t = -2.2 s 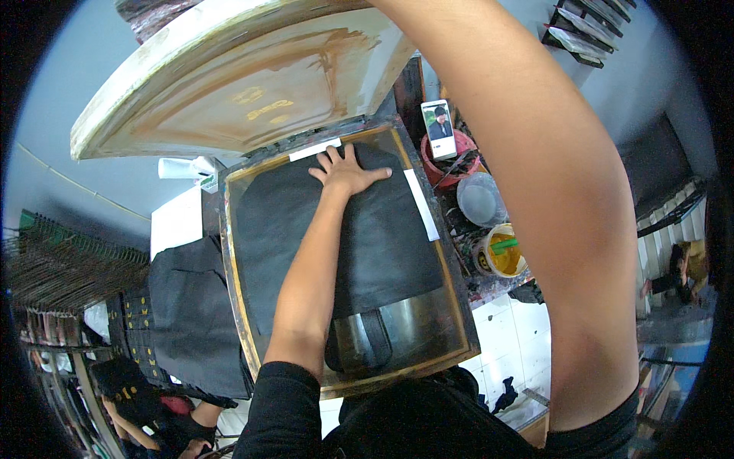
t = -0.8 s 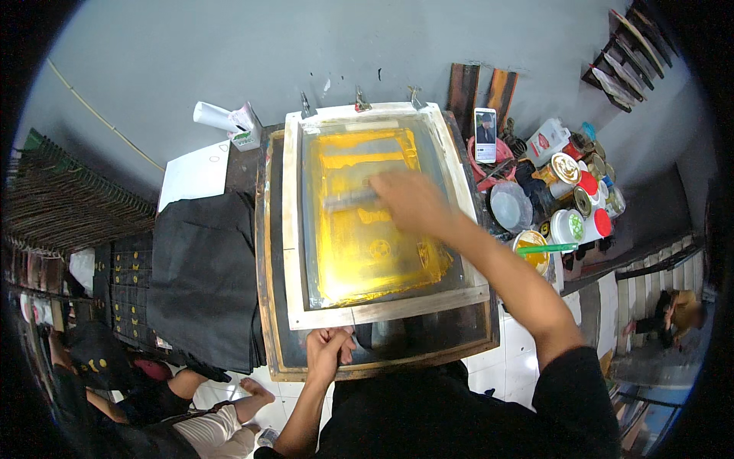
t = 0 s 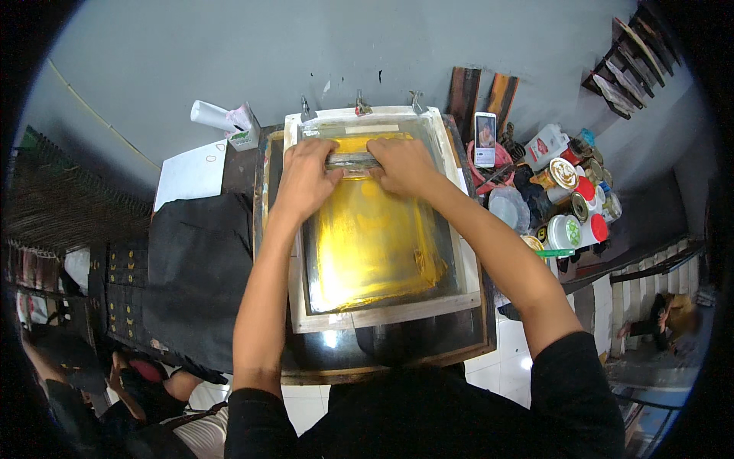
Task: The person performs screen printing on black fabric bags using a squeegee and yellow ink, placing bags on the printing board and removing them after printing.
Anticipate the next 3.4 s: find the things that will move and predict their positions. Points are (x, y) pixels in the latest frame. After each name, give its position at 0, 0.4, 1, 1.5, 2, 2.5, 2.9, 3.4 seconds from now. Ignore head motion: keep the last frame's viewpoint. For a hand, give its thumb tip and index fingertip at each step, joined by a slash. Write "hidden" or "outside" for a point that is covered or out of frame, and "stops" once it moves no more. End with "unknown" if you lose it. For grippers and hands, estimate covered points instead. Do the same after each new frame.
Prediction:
wooden screen printing frame: (374, 216) (374, 216) (374, 216) (374, 82) (365, 54) (384, 53) (373, 54) (355, 52)
squeegee: (356, 164) (363, 241) (383, 298) outside outside hidden hidden hidden
black fabric bag: hidden hidden hidden (379, 217) (235, 257) (174, 284) (174, 284) hidden
black fabric bag: (201, 281) (201, 281) (201, 281) (201, 281) (201, 281) (201, 281) (197, 299) (341, 274)
left hand: (340, 170)/(335, 151) (352, 257)/(342, 239) (330, 328)/(287, 296) (295, 273)/(252, 244) (145, 295)/(142, 289) (243, 312)/(225, 300) (217, 303)/(216, 304) (380, 282)/(381, 249)
right hand: (372, 172)/(379, 156) (383, 250)/(392, 236) (406, 307)/(401, 295) outside outside outside outside outside

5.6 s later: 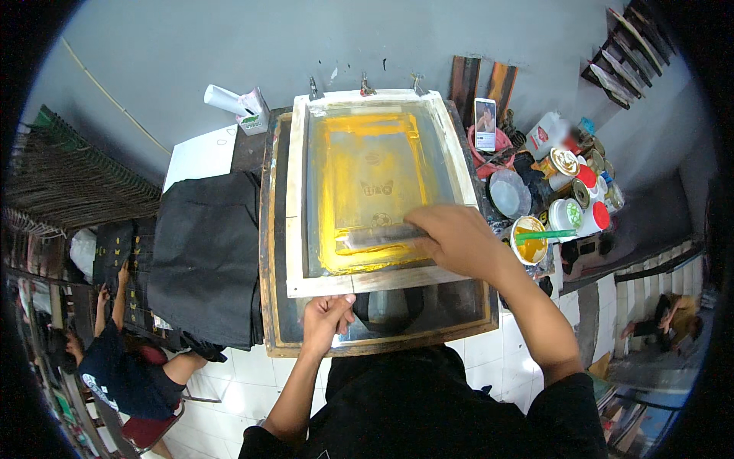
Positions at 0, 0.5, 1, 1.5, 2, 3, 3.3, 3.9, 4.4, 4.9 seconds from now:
wooden screen printing frame: (376, 189) (384, 191) (379, 191) (379, 191) (379, 191) (375, 40) (384, 39) (367, 35) (358, 36) (354, 37)
squeegee: (388, 236) (370, 149) (361, 123) (364, 170) (375, 263) hidden hidden hidden hidden outside
black fabric bag: hidden hidden hidden hidden hidden (306, 223) (188, 253) (173, 272) hidden hidden
black fabric bag: (206, 258) (206, 258) (206, 258) (206, 258) (206, 258) (206, 258) (215, 250) (232, 236) (313, 244) (377, 219)
left hand: (352, 295)/(350, 312) (349, 304)/(351, 314) (333, 285)/(346, 290) (348, 178)/(343, 162) (353, 292)/(337, 255) (208, 259)/(206, 261) (113, 277)/(106, 280) (226, 278)/(222, 278) (397, 247)/(386, 209) (328, 180)/(307, 159)
right hand: (421, 246)/(414, 225) (387, 156)/(382, 140) (371, 124)/(375, 106) (383, 179)/(389, 163) (402, 268)/(399, 258) outside outside outside outside outside

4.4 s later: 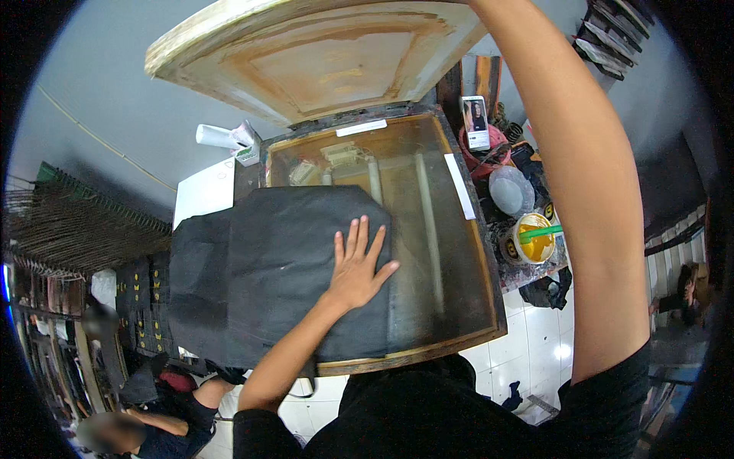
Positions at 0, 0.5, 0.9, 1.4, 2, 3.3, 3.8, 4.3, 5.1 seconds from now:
wooden screen printing frame: (321, 60) (318, 61) (311, 59) (323, 59) (332, 61) (309, 57) (309, 51) (363, 175) (375, 198)
squeegee: hidden outside outside outside outside outside outside (331, 150) (383, 283)
black fabric bag: (310, 273) (369, 240) (354, 246) (371, 240) (370, 253) (376, 218) (374, 212) (391, 266) hidden
left hand: (395, 263)/(381, 227) (320, 206)/(297, 188) (268, 246)/(260, 242) (286, 227)/(281, 216) (269, 233)/(272, 222) (420, 163)/(381, 136) (423, 158)/(381, 130) (298, 266)/(317, 243) (347, 345)/(364, 351)
right hand: outside outside outside outside outside outside outside (374, 164)/(377, 136) (396, 316)/(395, 290)

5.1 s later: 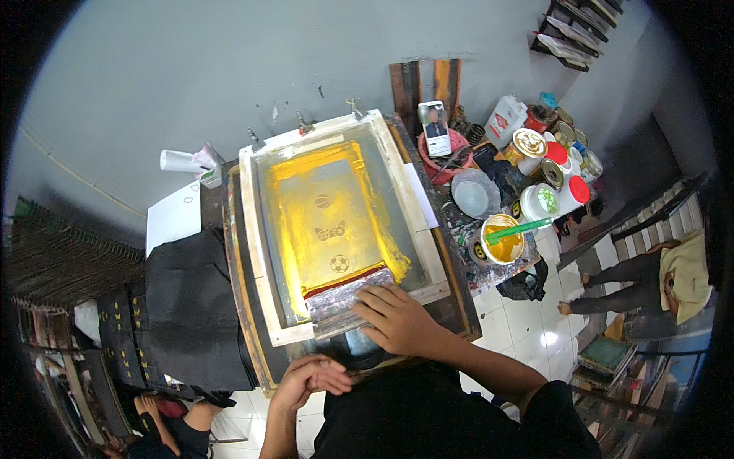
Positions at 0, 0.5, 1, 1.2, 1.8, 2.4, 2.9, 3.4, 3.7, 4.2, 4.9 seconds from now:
white tub of yellow ink: (499, 241) (496, 242) (506, 245) (487, 262) (429, 313) (408, 284) (409, 269) (395, 244) (370, 248) (357, 246) (364, 252)
green plastic spatula: (518, 229) (518, 229) (518, 229) (518, 229) (458, 295) (452, 299) (434, 241) (432, 204) (412, 217) (388, 244) (411, 264)
left hand: (321, 362)/(339, 366) (339, 337)/(352, 341) (401, 317)/(403, 308) (446, 318)/(438, 249) (406, 346)/(395, 267) (389, 338)/(379, 235) (384, 321)/(385, 220) (376, 289)/(350, 208) (362, 273)/(316, 228) (360, 269)/(297, 243) (363, 277)/(315, 228)
right hand: (366, 330)/(361, 305) (486, 273)/(519, 254) (484, 266)/(520, 244) (472, 301)/(512, 244) (482, 314)/(486, 284) (504, 321)/(497, 312) (500, 258)/(483, 236) (492, 238)/(484, 207) (474, 257)/(469, 225) (452, 287)/(444, 256) (439, 291)/(423, 277)

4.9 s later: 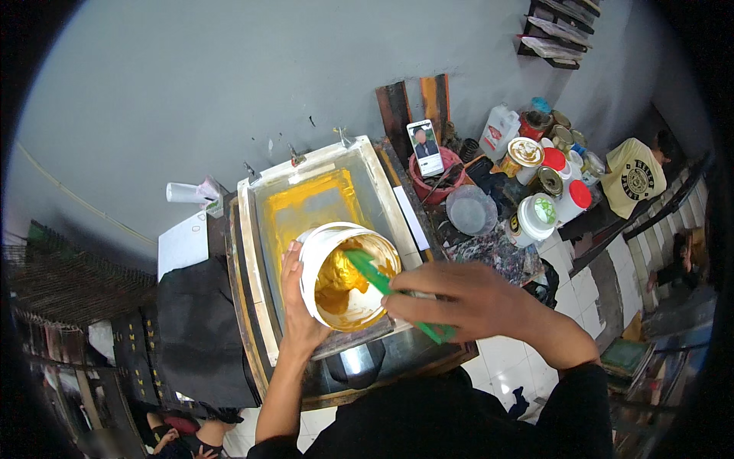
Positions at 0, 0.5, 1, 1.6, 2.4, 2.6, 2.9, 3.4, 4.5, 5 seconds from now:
squeegee: (356, 335) (356, 335) (356, 335) (356, 335) (356, 335) (356, 335) (356, 335) (348, 322) (341, 321) (302, 226)
white tub of yellow ink: (350, 278) (343, 263) (318, 228) (228, 274) (276, 260) (357, 259) (468, 277) (504, 266) (498, 263) (498, 263)
green plastic spatula: (390, 289) (400, 262) (396, 215) (332, 231) (372, 237) (398, 225) (523, 273) stops
left hand: (355, 300)/(301, 256) (346, 288)/(300, 239) (340, 263)/(286, 217) (258, 305)/(196, 278) (290, 294)/(244, 253) (366, 297)/(314, 239) (463, 313)/(426, 245) (341, 354)/(330, 329) (317, 354)/(314, 330) (283, 245)/(280, 227)
right hand: (417, 315)/(391, 303) (429, 249)/(422, 247) (451, 211)/(441, 206) (340, 259)/(329, 246) (374, 250)/(369, 236) (388, 250)/(401, 213) (453, 323)/(477, 260) (483, 283)/(509, 265) (382, 329)/(369, 313) (339, 224)/(335, 213)

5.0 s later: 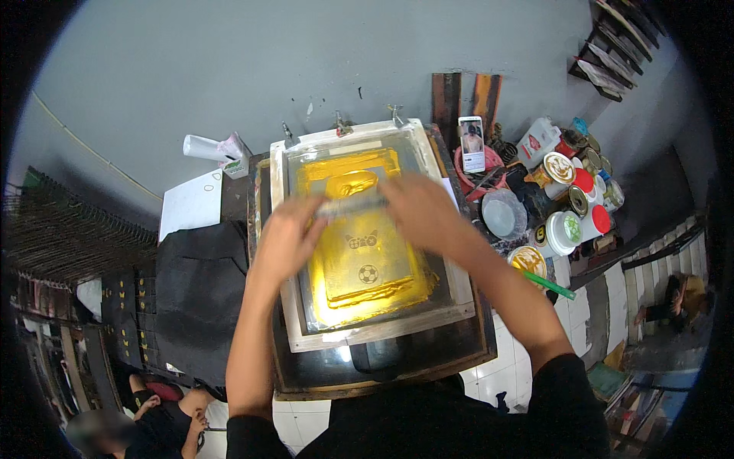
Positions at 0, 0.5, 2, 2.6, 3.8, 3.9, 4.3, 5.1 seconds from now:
wooden screen printing frame: (365, 232) (365, 232) (361, 232) (337, 88) (328, 73) (332, 74) (350, 72) (349, 72)
squeegee: (353, 204) (345, 181) (365, 290) hidden hidden hidden outside outside
black fabric bag: hidden hidden hidden (321, 268) (139, 434) (139, 434) (139, 434) hidden
black fabric bag: (201, 304) (201, 304) (201, 304) (201, 304) (246, 303) (284, 292) (362, 248) (364, 238)
left hand: (325, 222)/(324, 201) (326, 187)/(324, 171) (318, 341)/(208, 311) (243, 301)/(239, 300) (300, 324)/(302, 297) (342, 315)/(336, 277) (426, 229)/(407, 201) (427, 184)/(380, 150)
right hand: (389, 208)/(387, 195) (368, 187)/(378, 171) (417, 297)/(415, 271) outside outside outside outside outside

